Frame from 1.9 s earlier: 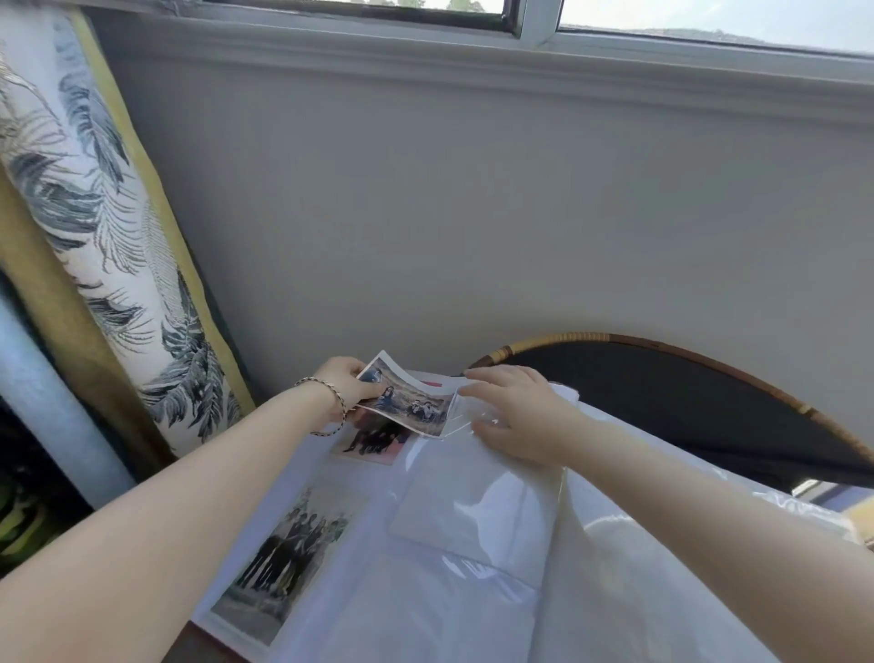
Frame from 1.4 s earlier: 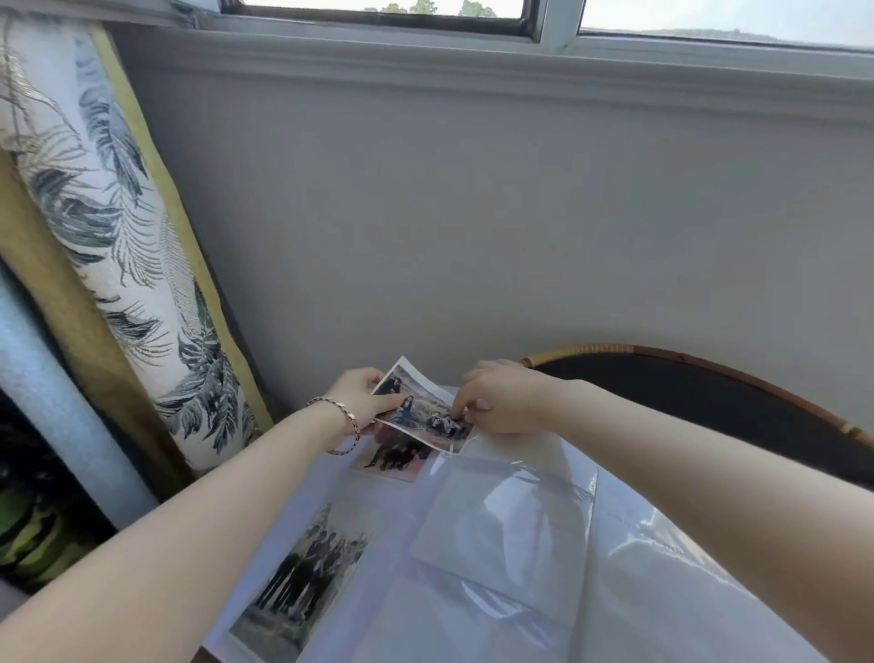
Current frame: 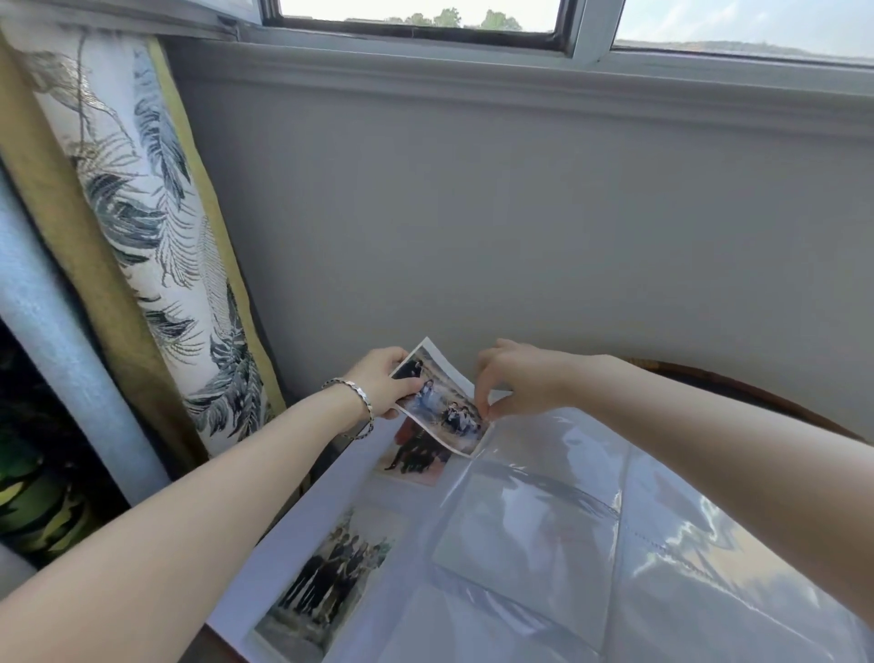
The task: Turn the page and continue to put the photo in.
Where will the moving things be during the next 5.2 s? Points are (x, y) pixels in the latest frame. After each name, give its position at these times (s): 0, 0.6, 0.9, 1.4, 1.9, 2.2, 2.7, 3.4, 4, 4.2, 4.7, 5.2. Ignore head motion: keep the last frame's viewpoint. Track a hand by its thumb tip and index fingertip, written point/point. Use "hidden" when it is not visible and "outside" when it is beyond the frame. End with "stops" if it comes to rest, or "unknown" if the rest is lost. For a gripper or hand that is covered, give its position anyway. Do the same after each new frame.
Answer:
landscape group photo: (442, 401) (468, 402) (515, 424) (518, 419) (517, 424) (503, 412) (537, 422) (548, 428) (548, 431) (557, 434) (556, 441) (557, 456)
photo album with plastic sleeve pages: (608, 561) (608, 561) (608, 561) (616, 587) (615, 590) (614, 585) (626, 615) (621, 627) (610, 613) (607, 612) (596, 608) (584, 641)
left hand: (421, 374)/(418, 371) (452, 388)/(446, 391) (478, 390)/(486, 404) (454, 436)/(412, 422) (428, 421)/(406, 420) (402, 349)/(391, 355) (405, 336)/(396, 340) (402, 335)/(391, 340) (403, 334)/(393, 338) (402, 333)/(395, 338) (396, 352)/(385, 355) (639, 556)/(629, 490)
right hand: (483, 408)/(474, 416) (487, 406)/(480, 410) (482, 387)/(471, 386) (498, 384)/(481, 363) (489, 380)/(490, 373) (475, 355)/(453, 354) (515, 377)/(470, 376) (511, 388)/(490, 377) (499, 384)/(494, 390) (511, 376)/(507, 386) (499, 399)/(477, 390) (810, 627)/(789, 604)

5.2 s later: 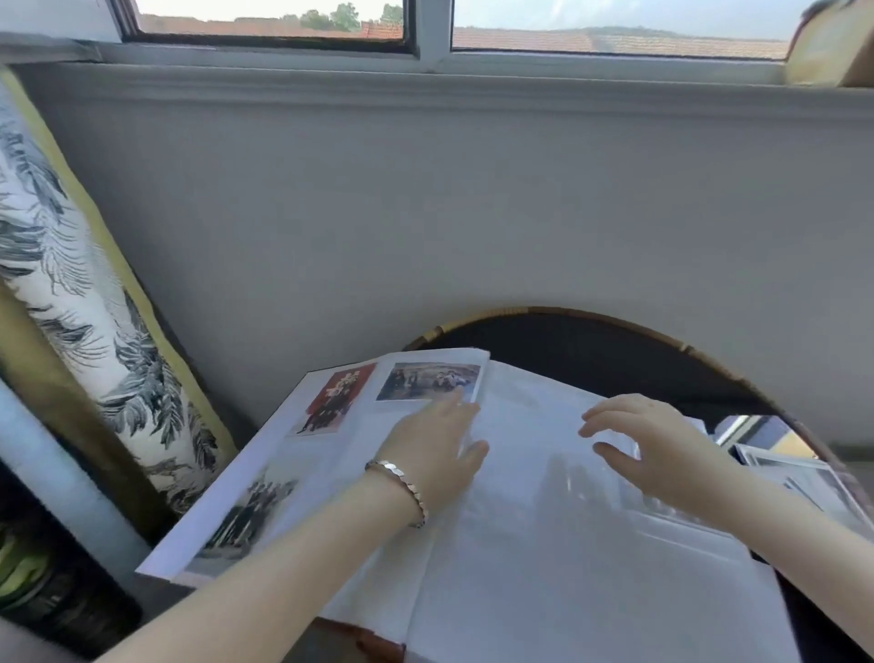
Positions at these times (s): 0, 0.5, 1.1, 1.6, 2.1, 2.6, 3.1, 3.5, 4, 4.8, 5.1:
photo of people before a building: hidden (798, 530) (796, 531) (697, 491) (495, 467) (601, 446) (576, 437) (553, 459) (575, 542) (603, 594) (642, 621)
left hand: (480, 431)/(477, 391) (457, 436)/(471, 402) (462, 437)/(476, 401) (624, 422)/(625, 464) (484, 443)/(484, 429) (576, 444)/(573, 429) (552, 437)/(559, 424) (529, 455)/(543, 444) (552, 522)/(570, 507) (582, 569)/(599, 553) (621, 612)/(609, 579)
right hand: (599, 454)/(583, 442) (804, 568)/(816, 564) (837, 566)/(824, 564) (734, 523)/(720, 496) (523, 455)/(530, 407) (636, 449)/(614, 457) (633, 473)/(649, 452) (618, 613)/(654, 499) (649, 583)/(642, 538) (670, 584)/(667, 591) (667, 614)/(651, 586)

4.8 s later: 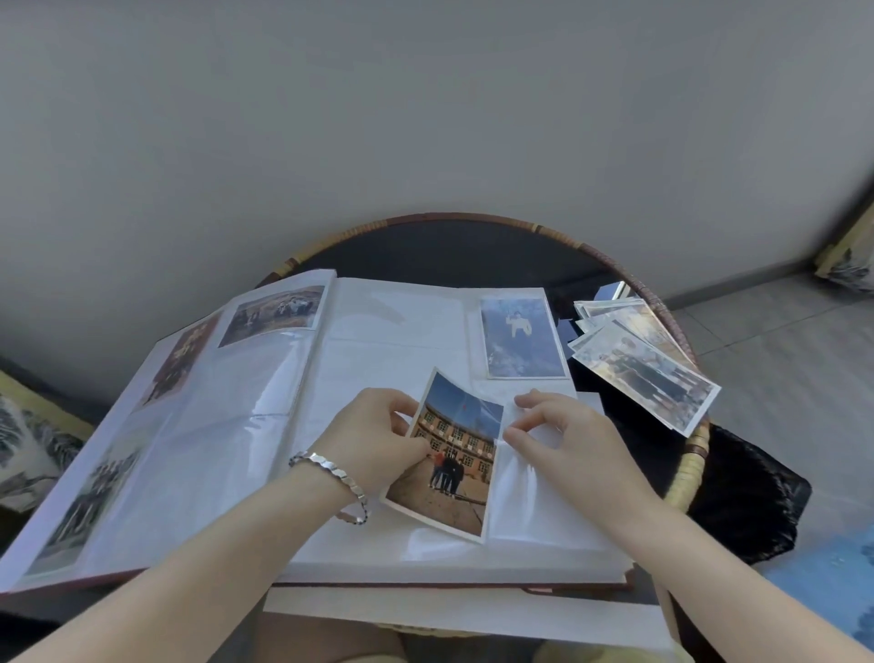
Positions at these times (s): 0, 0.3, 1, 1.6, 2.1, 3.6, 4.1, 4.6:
photo of people before a building: (448, 455) (483, 466) (521, 465) (531, 475) (545, 480) (557, 477) (377, 355) hidden
photo of three standing women: (646, 375) (646, 375) (646, 375) (646, 375) (646, 375) (629, 372) (593, 330) (559, 409)
left hand: (429, 440)/(439, 422) (465, 465)/(452, 441) (485, 425)/(470, 429) (482, 433)/(478, 421) (510, 421)/(504, 432) (573, 564)/(573, 458) (347, 378)/(291, 303) (377, 388)/(332, 345)
right hand: (503, 429)/(501, 435) (499, 453)/(489, 436) (545, 470)/(529, 448) (551, 472)/(531, 440) (556, 471)/(534, 444) (624, 392)/(635, 393) (618, 358)/(619, 358) (527, 446)/(559, 410)

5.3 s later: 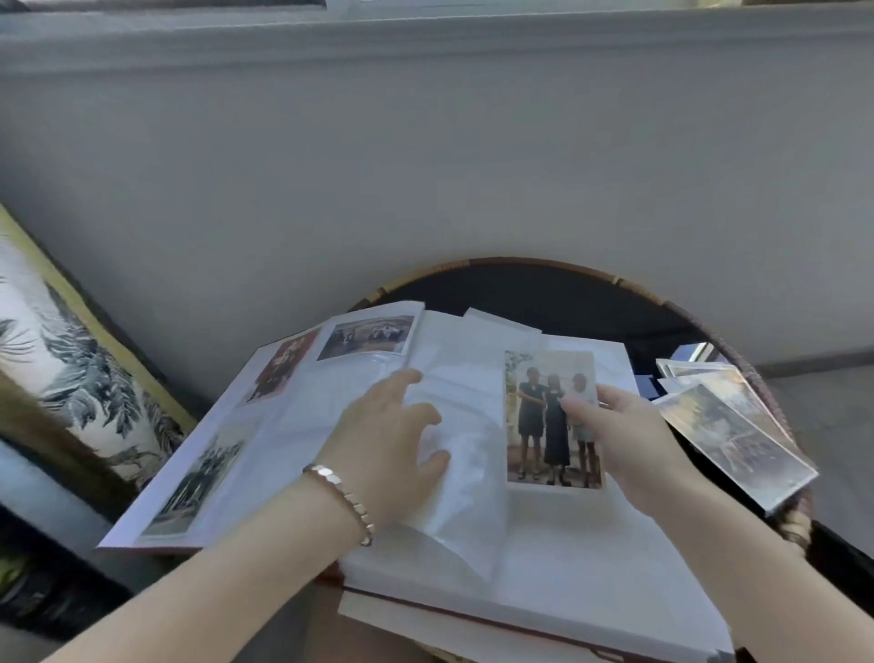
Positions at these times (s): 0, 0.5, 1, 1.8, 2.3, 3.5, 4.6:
photo of three standing women: (552, 418) (612, 427) (603, 428) (550, 359) (547, 339) (508, 335) (494, 326)
left hand: (452, 442)/(446, 401) (537, 394)/(495, 344) (518, 384)/(491, 349) (508, 370)/(504, 386) (480, 345)/(431, 328) (502, 403)/(479, 329) (503, 398)/(472, 303)
right hand: (556, 400)/(548, 389) (613, 405)/(617, 426) (603, 410)/(601, 427) (552, 330)/(553, 322) (554, 324)/(561, 313) (537, 348)/(528, 342) (523, 325)/(530, 326)

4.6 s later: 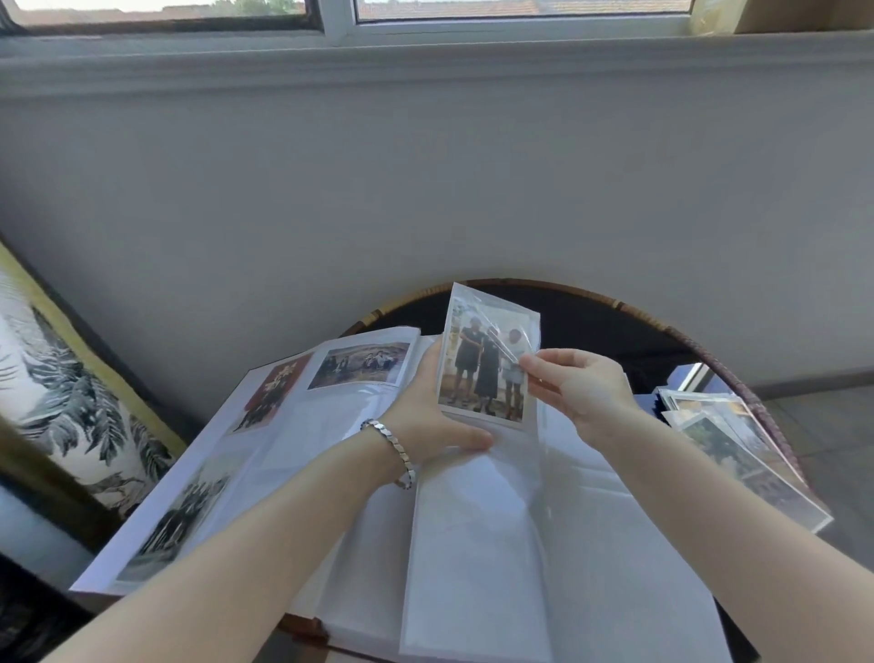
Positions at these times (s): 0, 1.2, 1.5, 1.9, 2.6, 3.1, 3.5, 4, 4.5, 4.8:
photo of three standing women: (488, 362) (491, 409) (491, 409) (491, 409) (491, 409) (476, 390) stops
photo of people on a bench: (751, 473) (727, 470) (636, 533) (623, 574) (591, 558) (576, 522) (559, 537) (536, 549) (463, 532) (459, 536)
left hand: (497, 434)/(466, 333) (517, 525)/(477, 484) (539, 557)/(477, 532) (540, 552)/(486, 535) (506, 493)/(487, 519) (450, 448)/(401, 414) (457, 490)/(450, 469) (443, 481)/(443, 457) (438, 462)/(437, 462) (433, 465)/(436, 458)
right hand: (519, 356)/(526, 356) (711, 425)/(708, 432) (614, 480)/(614, 474) (601, 522)/(599, 511) (573, 505)/(563, 509) (575, 478)/(567, 462) (563, 481)/(561, 470) (564, 534)/(548, 544) (513, 519)/(512, 506) (513, 501)/(504, 509)

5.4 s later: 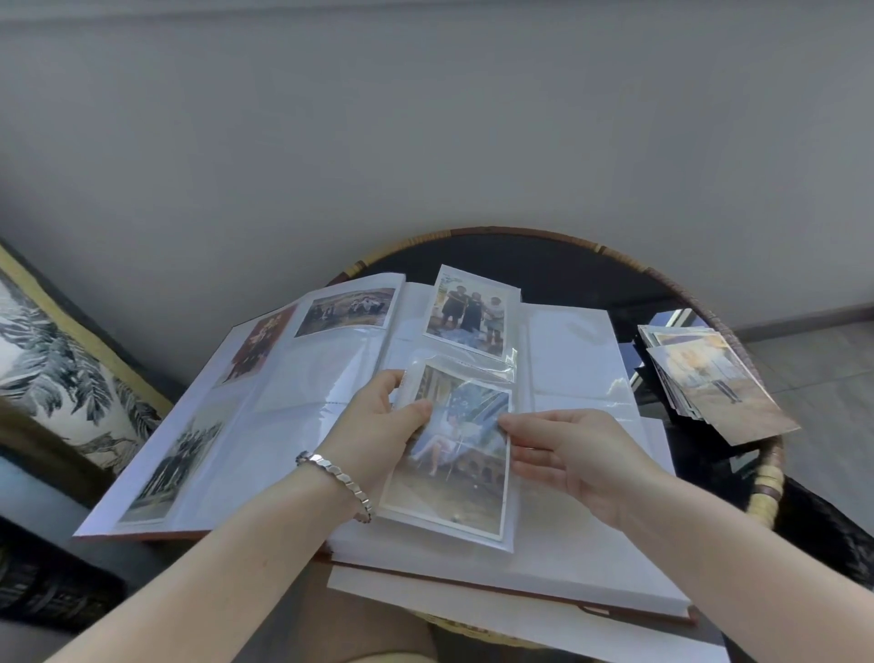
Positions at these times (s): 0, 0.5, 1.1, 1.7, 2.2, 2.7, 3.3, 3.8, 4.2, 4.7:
photo of three standing women: (468, 317) (472, 305) (471, 299) (479, 327) (479, 327) hidden hidden hidden hidden hidden
photo of people on a bench: (451, 451) (447, 444) (436, 442) (447, 461) stops
borderless photo of a couple: (721, 387) (721, 387) (721, 387) (700, 371) (656, 331) (498, 326) (488, 345) (487, 348) (508, 360) (520, 339)
left hand: (428, 396)/(432, 384) (440, 383)/(441, 373) (442, 385)/(432, 363) (492, 416)/(503, 397) (627, 320)/(614, 343) (480, 306)/(460, 291) (471, 314)/(450, 293) (473, 319)/(462, 305) (490, 332)/(484, 330) (504, 308)/(493, 306)
right hand: (491, 424)/(493, 430) (495, 423)/(498, 432) (484, 442)/(492, 433) (689, 393)/(698, 403) (685, 343)/(671, 370) (543, 356)/(565, 316) (545, 360)/(545, 335) (553, 376)/(537, 366) (566, 360)/(560, 371) (568, 352)/(564, 361)

